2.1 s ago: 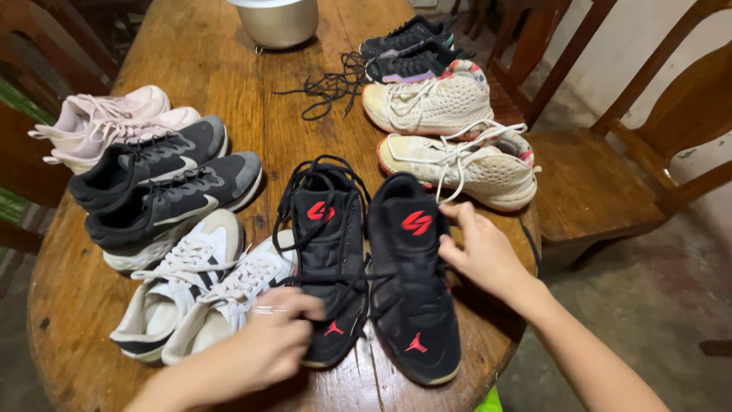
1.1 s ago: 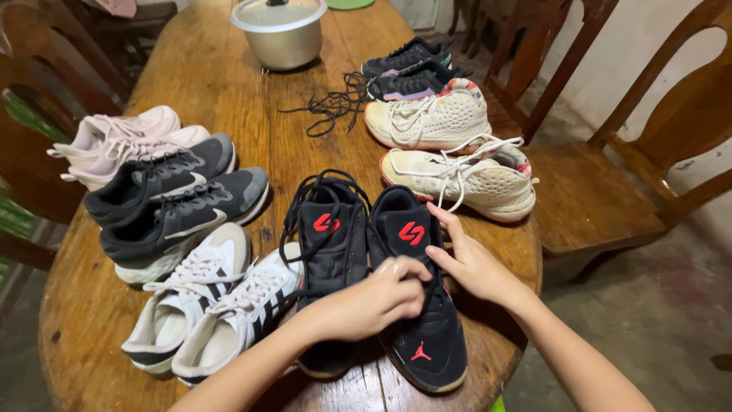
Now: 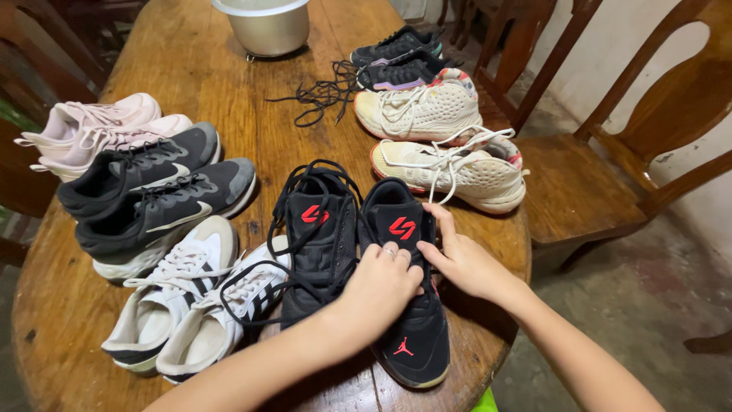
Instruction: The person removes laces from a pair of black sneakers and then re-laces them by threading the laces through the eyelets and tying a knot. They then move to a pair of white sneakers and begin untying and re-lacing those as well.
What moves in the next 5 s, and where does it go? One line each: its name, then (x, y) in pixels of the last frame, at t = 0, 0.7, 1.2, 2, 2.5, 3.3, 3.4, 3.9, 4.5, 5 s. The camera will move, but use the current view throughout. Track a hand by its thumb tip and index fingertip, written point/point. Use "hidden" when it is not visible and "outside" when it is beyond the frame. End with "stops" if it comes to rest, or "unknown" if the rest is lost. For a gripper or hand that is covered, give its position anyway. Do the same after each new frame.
black shoelace: (366, 292) (375, 294) (397, 293) (403, 298) (404, 302) (411, 323) (410, 323) (417, 304) (418, 300) (421, 298)
left hand: (420, 292)/(407, 280) (393, 255)/(377, 277) (414, 304)/(398, 284) (417, 284)/(395, 283) (416, 282)/(395, 280) (432, 303)/(409, 272) (428, 300)/(409, 272) (414, 284)/(411, 269) (423, 285)/(423, 272) (423, 285)/(425, 272)
right hand: (422, 245)/(429, 203) (429, 252)/(427, 200) (417, 268)/(426, 229) (426, 267)/(422, 222) (426, 270)/(422, 230) (431, 268)/(439, 274) (423, 275)/(440, 281) (439, 283)/(438, 278) (444, 290)/(433, 273) (435, 285)/(432, 284)

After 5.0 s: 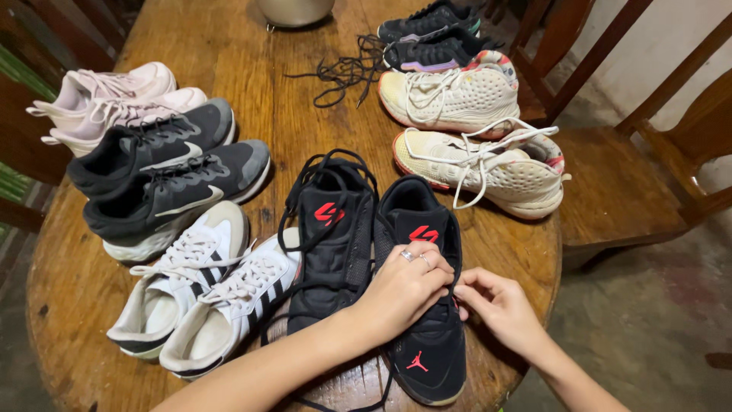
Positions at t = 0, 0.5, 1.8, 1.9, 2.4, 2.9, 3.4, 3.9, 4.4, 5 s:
black sneaker with red logos: (421, 290) (422, 294) (423, 289) (422, 289) (423, 290) (416, 316) (412, 306) (410, 295) stops
black shoelace: (439, 307) (439, 312) (440, 306) (441, 306) (443, 291) (445, 285) (432, 370) (417, 317) (427, 296) (469, 298)
left hand: (443, 295)/(448, 281) (443, 297)/(444, 286) (438, 293)/(439, 266) (439, 292)/(444, 271) (441, 284)/(440, 279) (452, 218)/(459, 215) (398, 299)/(390, 277) (416, 316)/(398, 278) (416, 316)/(398, 279) (407, 316)/(388, 280)
right hand: (456, 292)/(452, 290) (464, 296)/(459, 284) (448, 261)/(440, 240) (453, 261)/(441, 240) (464, 258)/(450, 250) (435, 298)/(434, 252) (535, 303)/(547, 280) (433, 300)/(450, 294) (462, 311)/(462, 288) (555, 300)/(562, 298)

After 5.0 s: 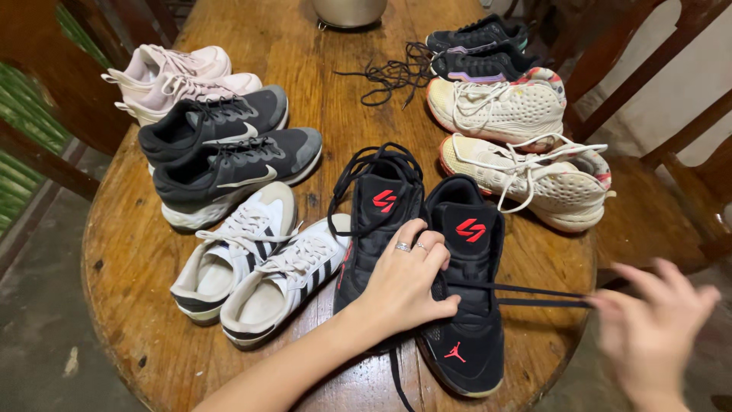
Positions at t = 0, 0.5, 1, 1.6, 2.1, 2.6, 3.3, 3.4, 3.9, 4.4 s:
black shoelace: (509, 294) (479, 295) (538, 296) (497, 289) (469, 291) (464, 283) (458, 294) (458, 294) (458, 286) (466, 297)
left hand: (456, 302)/(443, 266) (465, 312)/(445, 264) (456, 301)/(441, 269) (466, 311)/(448, 259) (454, 291)/(441, 267) (447, 288)/(442, 263) (440, 280)/(452, 268) (443, 280)/(451, 269) (443, 279)/(444, 271) (438, 298)/(454, 277)
right hand: (597, 301)/(604, 299) (477, 297)/(475, 268) (642, 287)/(651, 291) (480, 296)/(478, 266) (470, 289)/(475, 282) (480, 292)/(476, 280) (470, 290)/(465, 272) (467, 288)/(463, 271) (462, 293)/(467, 287) (475, 302)/(475, 284)

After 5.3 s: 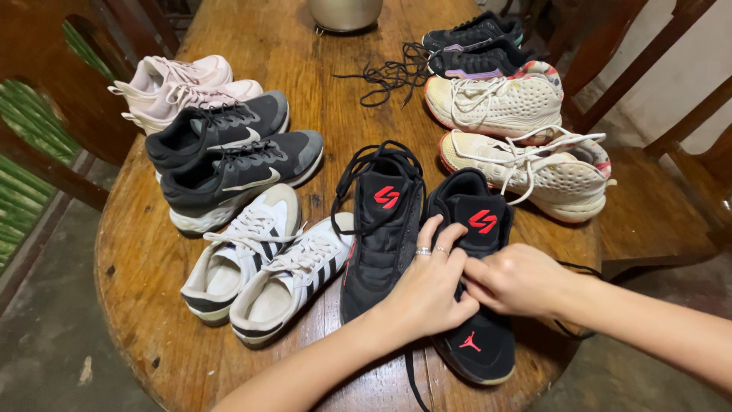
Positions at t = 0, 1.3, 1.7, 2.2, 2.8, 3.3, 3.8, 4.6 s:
black sneaker with red logos: (470, 277) (470, 272) (482, 272) (484, 272) (478, 276) (469, 276) stops
black shoelace: (475, 292) (514, 273) (525, 292) (508, 290) (497, 296) (492, 293) (520, 300) (491, 305)
left hand: (472, 295)/(459, 262) (466, 274)/(449, 265) (483, 301)/(477, 289) (439, 274)/(459, 256) (446, 286)/(464, 280) (441, 284)/(456, 278) (438, 286)/(453, 281) (444, 289)/(457, 282)
right hand: (470, 288)/(479, 276) (526, 257)/(551, 258) (544, 282)/(521, 256) (503, 313)/(498, 294) (485, 305)/(487, 287) (485, 308)/(482, 283) (573, 302)/(577, 295) (482, 306)/(494, 292)

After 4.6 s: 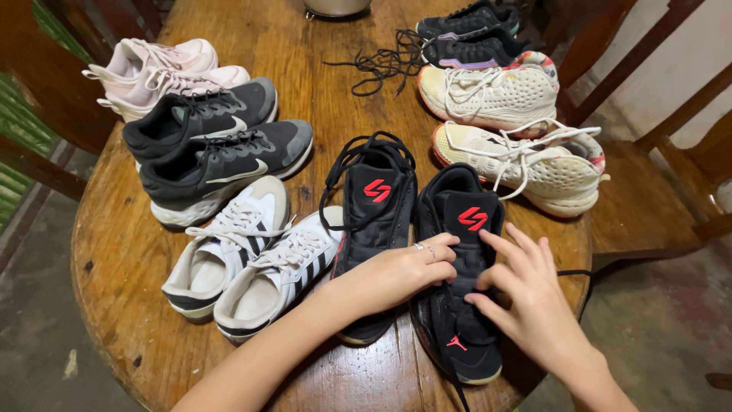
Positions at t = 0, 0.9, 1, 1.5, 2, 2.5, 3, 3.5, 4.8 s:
black shoelace: (480, 300) (535, 293) (539, 296) (469, 289) (549, 292) (503, 292) (511, 291) (505, 309) (496, 306)
left hand: (434, 283)/(447, 276) (428, 281)/(443, 277) (430, 282)/(442, 278) (433, 282)/(445, 276) (427, 279)/(441, 275) (435, 281)/(446, 277) (429, 283)/(443, 280) (481, 304)/(472, 280) (480, 286)/(479, 275)
right hand: (471, 300)/(484, 287) (647, 283)/(651, 275) (655, 290)/(664, 286) (466, 292)/(460, 278) (620, 258)/(634, 243) (460, 292)/(462, 276) (541, 284)/(534, 282) (516, 263)/(531, 216) (503, 290)/(495, 263)

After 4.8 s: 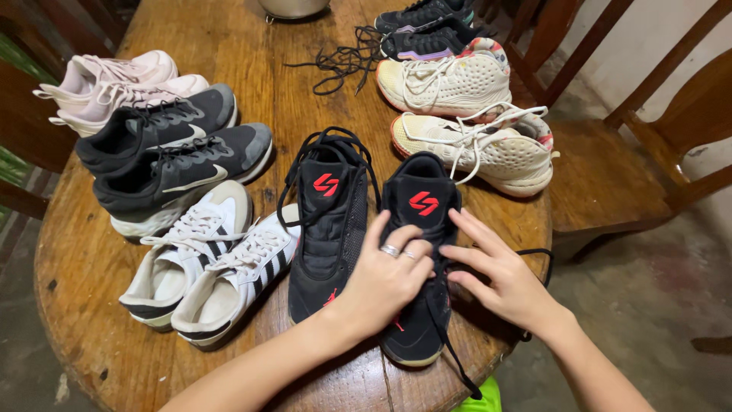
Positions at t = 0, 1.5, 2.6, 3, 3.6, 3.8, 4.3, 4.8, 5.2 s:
black shoelace: (444, 292) (417, 280) (369, 251) (376, 249) (374, 244) (378, 251) (384, 248) (381, 248) (378, 213)
left hand: (428, 274)/(426, 263) (391, 266)/(398, 252) (424, 286)/(423, 254) (431, 293)/(418, 284) (430, 278)/(404, 273) (432, 307)/(417, 302) (442, 276)/(426, 288) (418, 236)/(412, 262) (403, 149)/(409, 132)
right hand: (453, 276)/(443, 250) (462, 277)/(452, 262) (455, 280)/(445, 263) (453, 307)/(447, 275) (455, 312)/(446, 282) (456, 312)/(447, 280) (455, 312)/(442, 280) (457, 310)/(451, 278) (441, 303)/(443, 283)

